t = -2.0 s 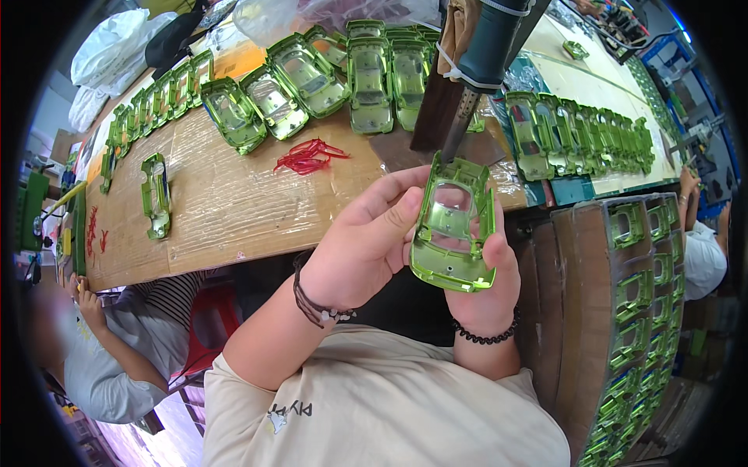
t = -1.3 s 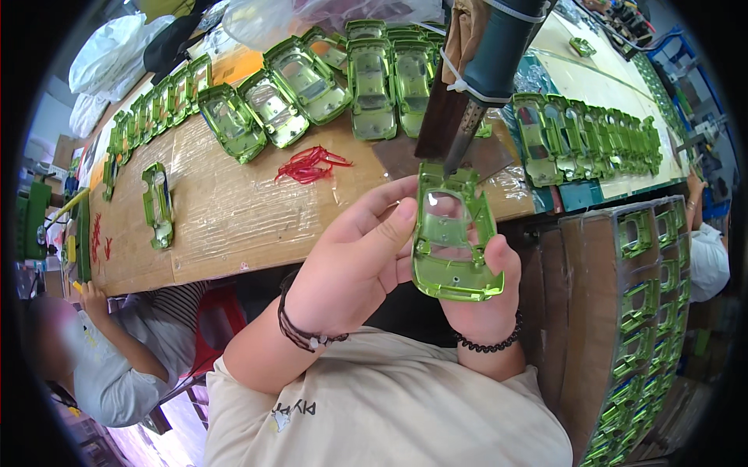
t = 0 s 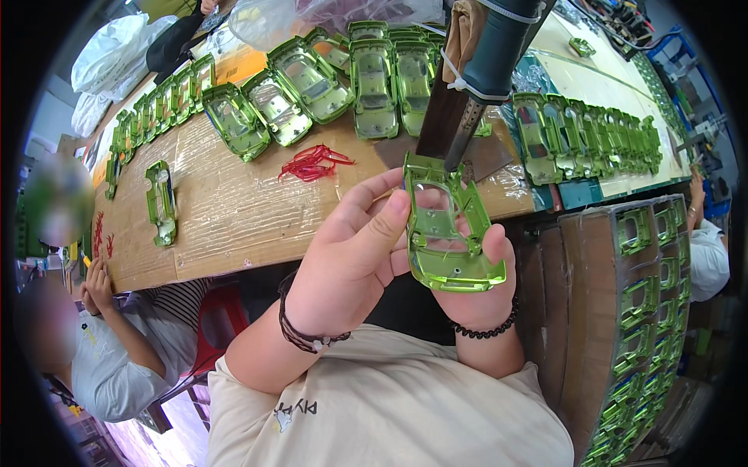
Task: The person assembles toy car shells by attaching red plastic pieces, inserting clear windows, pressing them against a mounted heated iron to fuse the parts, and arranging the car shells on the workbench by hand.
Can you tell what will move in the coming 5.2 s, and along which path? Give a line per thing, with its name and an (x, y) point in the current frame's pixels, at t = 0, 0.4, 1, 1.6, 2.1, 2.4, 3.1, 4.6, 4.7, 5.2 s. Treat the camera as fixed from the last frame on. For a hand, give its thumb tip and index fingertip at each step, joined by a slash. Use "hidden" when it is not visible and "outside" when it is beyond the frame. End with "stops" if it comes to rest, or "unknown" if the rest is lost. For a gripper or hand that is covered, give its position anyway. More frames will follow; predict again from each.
green toy car shell: (451, 224) (382, 268) (226, 163) (217, 156) stops
green toy car shell: (161, 203) (161, 203) (161, 203) (164, 204) (236, 320) (274, 336) (281, 331) (300, 339) (304, 333) (303, 324)
small red plastic piece: hidden hidden hidden hidden (316, 156) (268, 303) (260, 310) hidden hidden hidden
left hand: (396, 191)/(410, 175) (336, 235)/(363, 211) (212, 157)/(199, 146) (185, 225)/(148, 208) (274, 351)/(249, 299) (308, 355)/(276, 301) (310, 344)/(278, 298) (328, 359)/(326, 295) (333, 350)/(325, 290) (337, 345)/(319, 291)
right hand: (502, 226)/(435, 183) (409, 289)/(399, 211) (316, 181)/(312, 163) (320, 168)/(321, 161) (323, 161)/(320, 154) (282, 298)/(281, 297) (280, 334)/(279, 333) (314, 323)/(316, 309) (314, 316)/(321, 301) (315, 311)/(324, 304)

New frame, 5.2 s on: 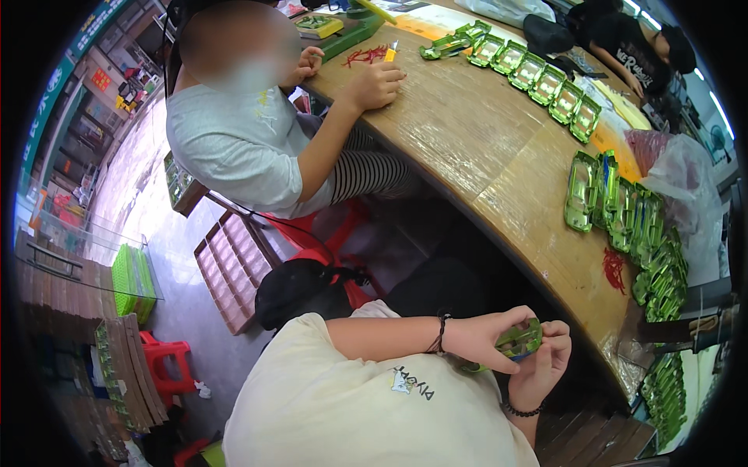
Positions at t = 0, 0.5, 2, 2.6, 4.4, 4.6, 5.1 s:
green toy car shell: (514, 342) (507, 335) (504, 347) (509, 340) (505, 288) (500, 326) (529, 343)
left hand: (514, 375)/(536, 333) (517, 361)/(530, 323) (486, 355)/(511, 334) (490, 349)/(516, 324) (513, 326)/(520, 270) (504, 330)/(517, 292) (513, 338)/(538, 308)
right hand: (546, 348)/(544, 347) (530, 336)/(537, 330) (524, 338)/(518, 334) (525, 337)/(523, 325) (459, 328)/(530, 274) (476, 352)/(530, 298) (544, 368)/(544, 319)

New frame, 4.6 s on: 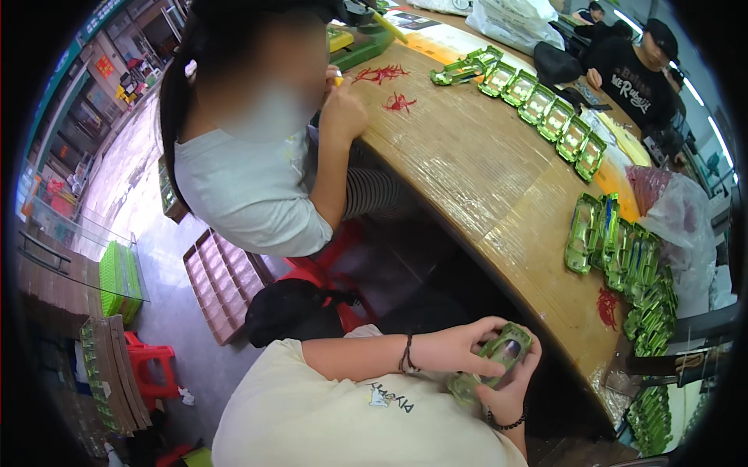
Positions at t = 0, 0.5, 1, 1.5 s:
green toy car shell: (496, 361) (522, 377) (521, 383) (533, 395)
left hand: (500, 367)/(513, 328) (508, 374)/(533, 343) (505, 382)/(526, 348) (520, 395)/(548, 360)
right hand: (472, 385)/(525, 334) (536, 401)/(536, 352) (536, 407)/(534, 358) (538, 418)/(554, 367)

